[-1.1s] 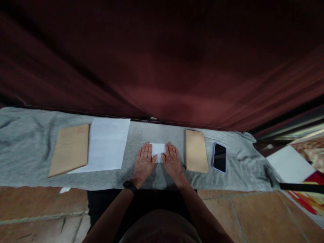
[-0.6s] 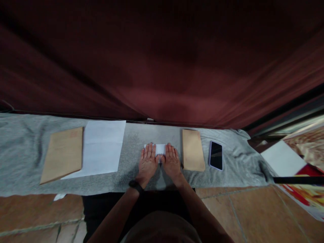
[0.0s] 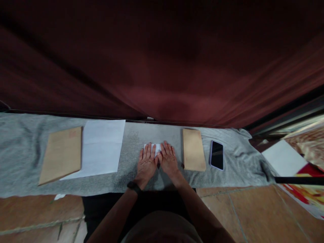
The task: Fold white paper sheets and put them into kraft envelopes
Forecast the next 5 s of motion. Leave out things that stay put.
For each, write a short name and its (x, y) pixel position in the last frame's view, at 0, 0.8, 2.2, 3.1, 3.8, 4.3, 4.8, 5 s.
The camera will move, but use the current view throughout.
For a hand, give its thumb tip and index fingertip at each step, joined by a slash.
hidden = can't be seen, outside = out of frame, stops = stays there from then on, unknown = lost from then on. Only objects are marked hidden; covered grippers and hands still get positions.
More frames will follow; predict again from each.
left hand: (155, 157)/(154, 146) (150, 153)/(146, 143) (156, 159)/(158, 150) (153, 159)/(154, 147) (156, 158)/(154, 148) (158, 160)/(159, 149) (157, 161)/(155, 149) (157, 161)/(154, 150)
right hand: (160, 154)/(161, 145) (168, 144)/(165, 145) (160, 159)/(158, 150) (158, 158)/(158, 149) (162, 159)/(165, 149) (163, 156)/(162, 147) (162, 160)/(163, 150) (161, 158)/(161, 148)

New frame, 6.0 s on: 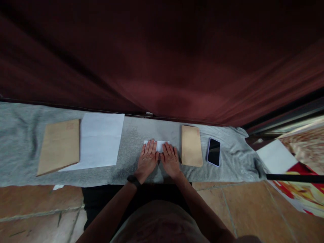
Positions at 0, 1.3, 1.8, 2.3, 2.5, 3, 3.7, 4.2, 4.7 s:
left hand: (157, 153)/(156, 143) (150, 149)/(149, 139) (148, 145)/(148, 140) (146, 149)/(151, 147) (145, 160)/(152, 157) (149, 159)/(155, 152) (154, 158)/(153, 146) (154, 159)/(158, 148) (155, 159)/(157, 149)
right hand: (162, 154)/(163, 145) (164, 147)/(165, 140) (166, 143)/(164, 142) (171, 151)/(166, 149) (171, 163)/(164, 160) (158, 156)/(159, 146) (161, 156)/(163, 146) (158, 156)/(158, 147) (159, 158)/(159, 148)

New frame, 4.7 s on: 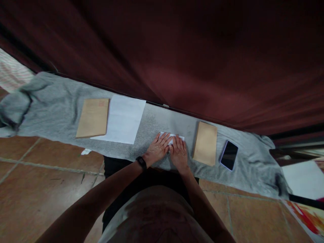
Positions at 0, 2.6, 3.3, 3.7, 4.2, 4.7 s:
kraft envelope: (94, 117) hidden (128, 128) stops
right hand: (171, 147)/(173, 138) (165, 146)/(167, 137) (165, 146)/(167, 136) (167, 147)/(167, 137) (173, 147)/(176, 138) (166, 144)/(168, 136)

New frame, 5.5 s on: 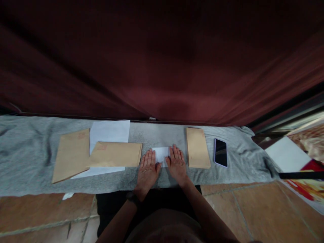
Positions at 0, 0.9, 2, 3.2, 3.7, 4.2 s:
left hand: (159, 164)/(154, 152) (159, 163)/(154, 152) (168, 159)/(166, 147) (127, 168)/(129, 144) stops
right hand: (167, 158)/(170, 148) (168, 158)/(171, 148) (165, 160)/(163, 148) (138, 162)/(136, 155) (134, 155)/(135, 154) (130, 150)/(133, 151)

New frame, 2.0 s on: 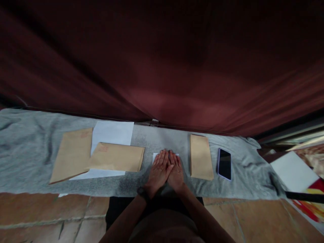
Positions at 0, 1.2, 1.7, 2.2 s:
left hand: (170, 166)/(168, 153) (127, 172)/(131, 147) stops
right hand: (167, 166)/(165, 154) (139, 167)/(138, 160) (136, 159)/(136, 158) (132, 154)/(135, 155)

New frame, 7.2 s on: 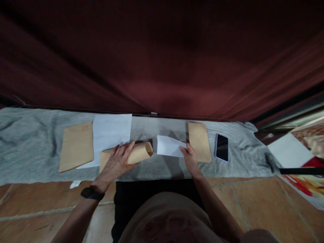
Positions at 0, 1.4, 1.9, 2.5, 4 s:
folded white paper sheet: (171, 146) hidden (162, 153) (160, 153) hidden
kraft envelope: (127, 156) (126, 157) (127, 156) (135, 155) (141, 155)
left hand: (135, 161)/(134, 143) (137, 164)/(135, 144) (136, 165)/(136, 144) (143, 165)/(144, 143) (147, 164)/(152, 144)

